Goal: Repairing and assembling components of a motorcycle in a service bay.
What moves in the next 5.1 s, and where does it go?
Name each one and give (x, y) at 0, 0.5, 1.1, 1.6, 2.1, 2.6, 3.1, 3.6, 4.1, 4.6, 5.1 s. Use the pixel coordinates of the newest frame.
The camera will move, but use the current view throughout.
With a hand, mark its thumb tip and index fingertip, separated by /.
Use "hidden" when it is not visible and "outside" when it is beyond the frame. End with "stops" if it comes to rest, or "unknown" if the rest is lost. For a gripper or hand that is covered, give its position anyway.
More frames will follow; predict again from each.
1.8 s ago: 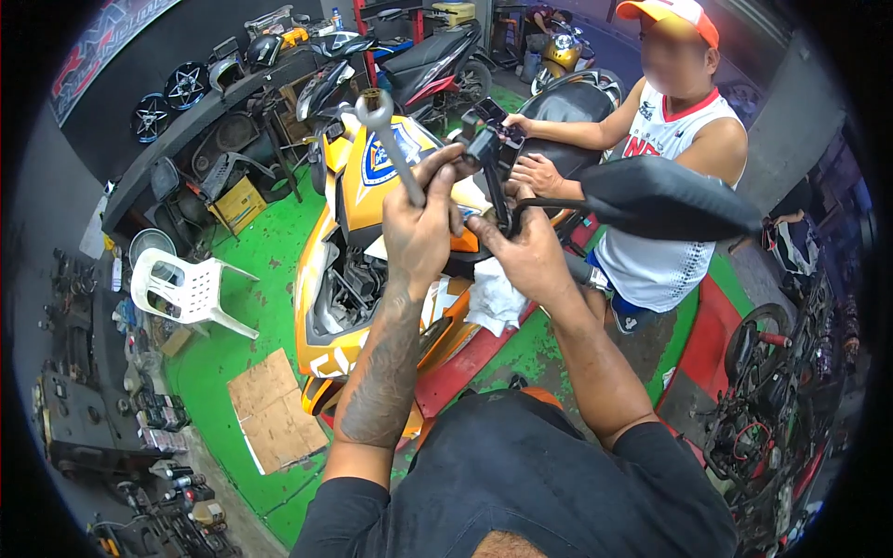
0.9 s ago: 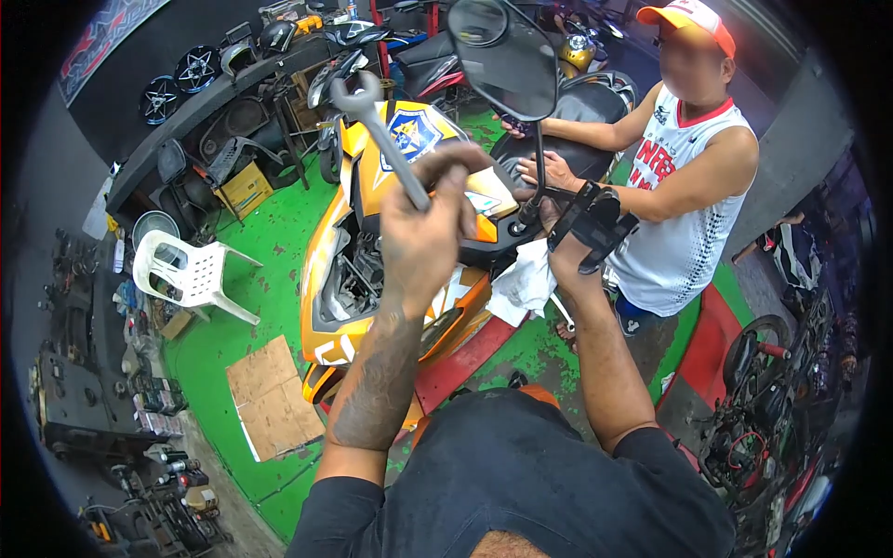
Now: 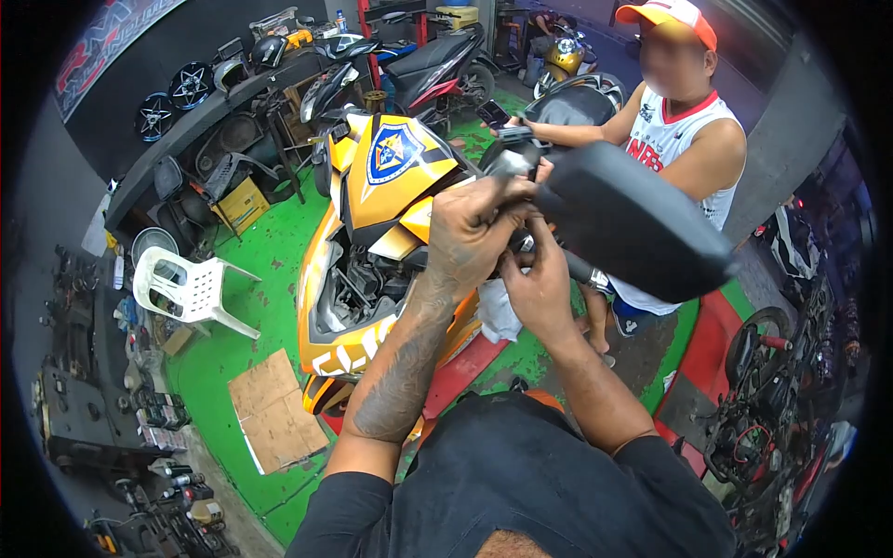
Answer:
silver open-end wrench: (504, 179) (480, 170) (485, 112) (509, 258) (604, 211) (434, 364) (420, 454) outside (489, 550) (434, 454) (316, 487)
black side mirror with phone holder: (593, 209) (582, 154) (510, 136) (473, 214) (610, 160) (634, 311) (517, 315) (475, 295) hidden hidden hidden
white rag: (497, 310) (509, 296) (531, 274) (556, 295) (585, 322) (607, 413) (516, 361) (463, 328) (471, 333) (473, 399) (344, 497)
left hand: (527, 208)/(535, 195) (509, 161)/(521, 141) (517, 156)/(528, 148) (507, 206)/(509, 198) (595, 226)/(601, 206) (457, 373)/(466, 369) (433, 464)/(437, 466) outside (506, 552)/(507, 555) (460, 451)/(448, 450) (341, 491)/(338, 487)
right hand: (500, 251)/(508, 221) (519, 237)/(522, 201) (537, 206)/(526, 194) (494, 226)/(508, 191) (623, 252)/(617, 243) (637, 369)/(637, 365) (531, 341)/(537, 343) (472, 306)/(480, 306) (474, 311)/(476, 314) (469, 372)/(460, 385) (408, 379)/(402, 368)

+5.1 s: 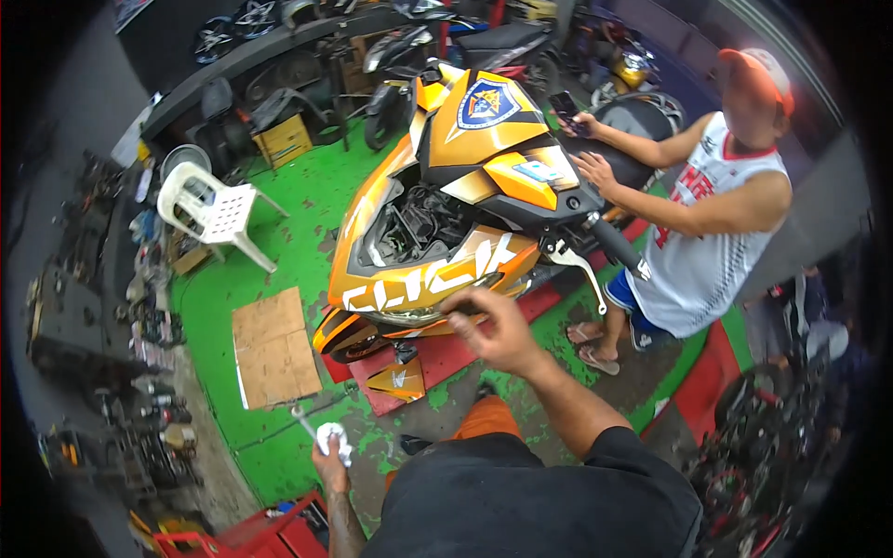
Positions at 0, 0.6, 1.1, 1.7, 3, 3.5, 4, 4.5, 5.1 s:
silver open-end wrench: (307, 425) (205, 389) (158, 365) (207, 198) (452, 228) (469, 225) stops
white rag: (333, 442) (241, 418) (189, 397) (260, 245) (280, 220) (290, 212) (388, 174) (421, 137) (494, 75)
left hand: (332, 435)/(329, 430) (264, 442)/(269, 440) (181, 395)/(189, 393) (226, 248)/(236, 224) (434, 261)/(436, 260) (461, 247)/(465, 250) (374, 179)/(381, 189) (415, 139)/(422, 144) (483, 82)/(503, 87)
right hand: (452, 321)/(447, 310) (163, 383)/(154, 370) (136, 331)/(144, 327) (263, 237)/(266, 239) (288, 223)/(288, 234) (290, 209)/(291, 224) (387, 172)/(393, 176) (403, 127)/(414, 138) (453, 224)/(477, 238)

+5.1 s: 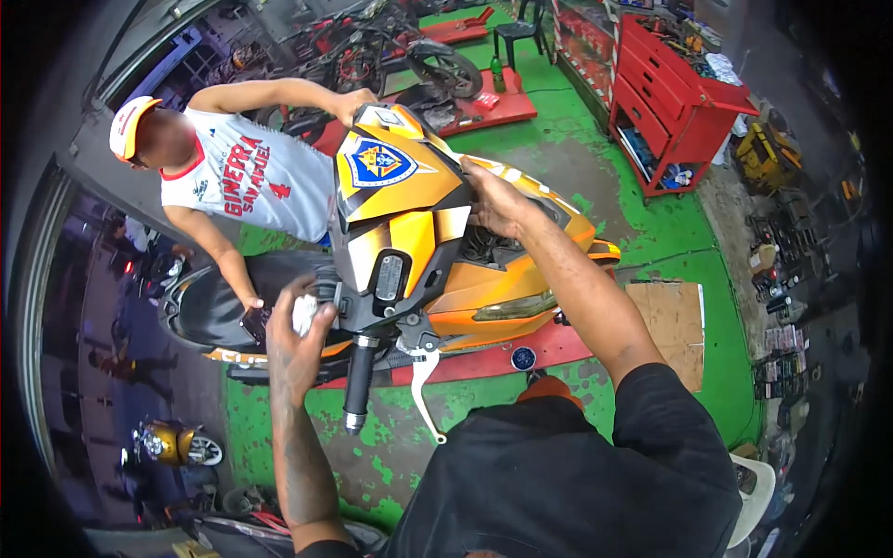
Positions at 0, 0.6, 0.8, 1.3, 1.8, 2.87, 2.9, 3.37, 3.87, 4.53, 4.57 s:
white rag: (304, 314) (307, 245) (303, 256) (348, 341) (353, 336) (332, 339) (333, 339) (348, 330) (358, 331) stops
yellow handlebar cowl with blue shield sticker: (398, 181) (394, 176) (393, 172) (388, 175) (384, 174) (348, 195) (341, 196) (318, 218) (268, 243) (292, 218) (294, 213)
left hand: (325, 309)/(312, 286) (329, 228)/(329, 235) (330, 240)/(313, 257) (372, 329)/(336, 324) (380, 321)/(341, 317) (371, 331)/(326, 324) (371, 329)/(326, 323) (378, 326)/(343, 317) (376, 330)/(355, 314) stops
right hand: (464, 161)/(448, 177) (445, 161)/(436, 166) (448, 161)/(435, 167) (461, 156)/(436, 165) (465, 154)/(443, 162) (479, 150)/(455, 157) (480, 149)/(457, 156) (503, 149)/(493, 156) (436, 317)/(387, 285) (420, 299)/(402, 300) (420, 301)/(402, 300)

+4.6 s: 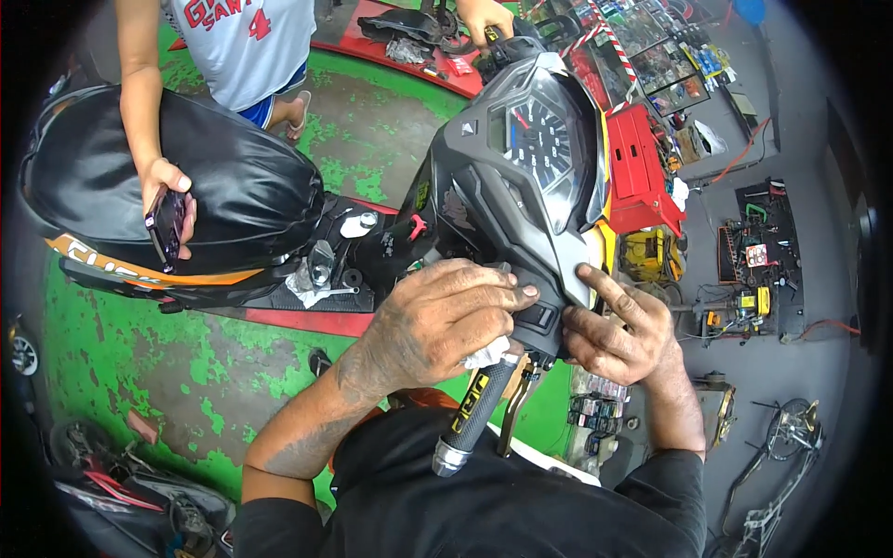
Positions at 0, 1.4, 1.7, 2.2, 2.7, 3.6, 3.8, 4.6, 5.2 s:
white rag: (487, 352) (410, 158) (399, 155) (388, 152) (386, 146) (395, 154) (395, 156) (394, 164) (423, 168)
yellow handlebar cowl with blue shield sticker: (603, 181) (610, 204) (592, 211) (568, 185) (553, 179) (575, 188) (577, 196) (596, 205) (606, 205)
left hand: (510, 353)/(488, 332) (458, 173)/(427, 155) (441, 164)/(415, 144) (429, 162)/(397, 146) (424, 155)/(398, 137) (436, 166)/(404, 147) unknown
right hand: (570, 333)/(571, 332) (622, 178)/(594, 185) (606, 177)/(581, 199) (596, 174)/(573, 205) (602, 220)/(561, 229) (599, 177)/(566, 181) (608, 177)/(576, 178) (611, 170)/(576, 171) (567, 69)/(562, 88)

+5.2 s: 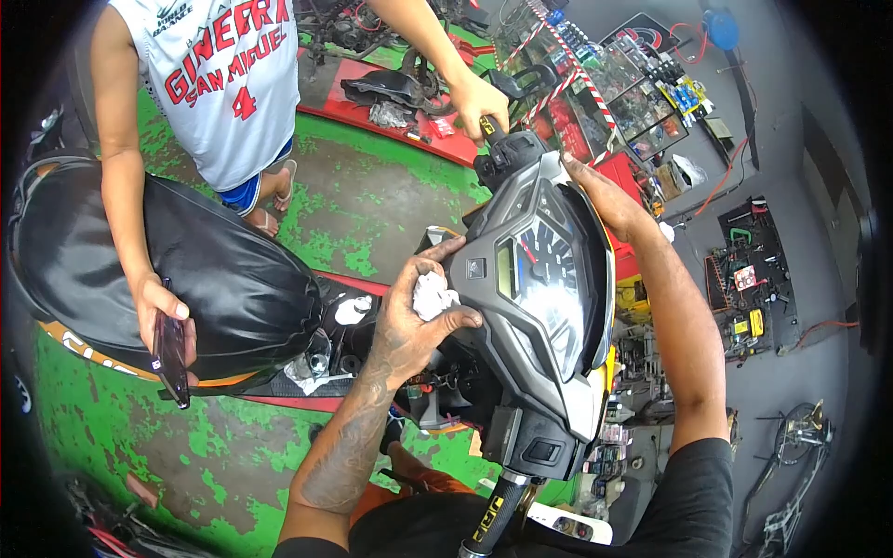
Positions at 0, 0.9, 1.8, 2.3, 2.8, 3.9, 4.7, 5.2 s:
white rag: (433, 294) (429, 291) (425, 288) (426, 286) (436, 288) (429, 295) (424, 292) (558, 280)
yellow handlebar cowl with blue shield sticker: (608, 307) (608, 295) (604, 287) (598, 286) (615, 287) (607, 302) (603, 302) (569, 286)
left hand: (481, 322)/(445, 279) (478, 308)/(441, 283) (474, 303)/(438, 280) (474, 301)/(443, 271) (479, 300)/(447, 274) (481, 302)/(443, 274) (471, 293)/(437, 273) (598, 302)/(539, 256)
right hand: (567, 159)/(558, 171) (526, 134)/(526, 150) (522, 131)/(516, 144) (528, 131)/(517, 141) (548, 134)/(543, 143) (621, 233)/(618, 264) (622, 227)/(603, 237) (594, 323)/(556, 299)

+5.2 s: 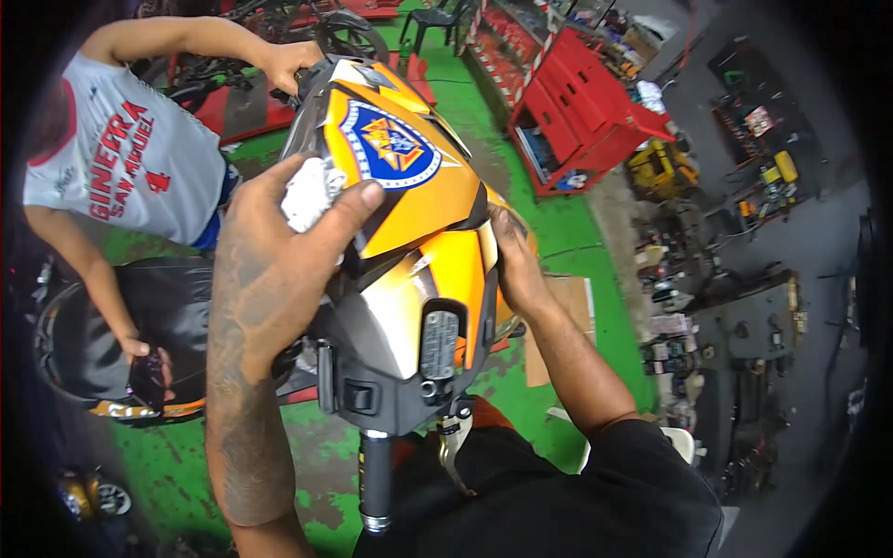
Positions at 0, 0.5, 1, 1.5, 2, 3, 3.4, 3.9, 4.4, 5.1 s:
white rag: (311, 193) (256, 187) (261, 190) (267, 196) (237, 224) (200, 238) (74, 241) hidden hidden hidden
yellow handlebar cowl with blue shield sticker: (416, 181) (393, 181) (397, 173) (395, 176) (390, 188) (375, 196) (322, 186) (307, 167) (288, 155) (279, 166)
left hand: (364, 191)/(306, 177) (312, 154)/(296, 156) (327, 156)/(288, 157) (329, 152)/(291, 153) (286, 180)/(249, 175) (239, 197)/(211, 196) (143, 262)/(80, 208) (155, 309)/(49, 301) (127, 330)/(31, 294) (120, 224)/(60, 211)
right hand: (506, 210)/(471, 199) (464, 250)/(442, 202) (475, 286)/(471, 216) (489, 302)/(475, 229) (483, 302)/(476, 244) (483, 220)/(449, 194) (504, 305)/(487, 211) (513, 381)/(484, 283) (507, 390)/(487, 287) (511, 409)/(481, 303)

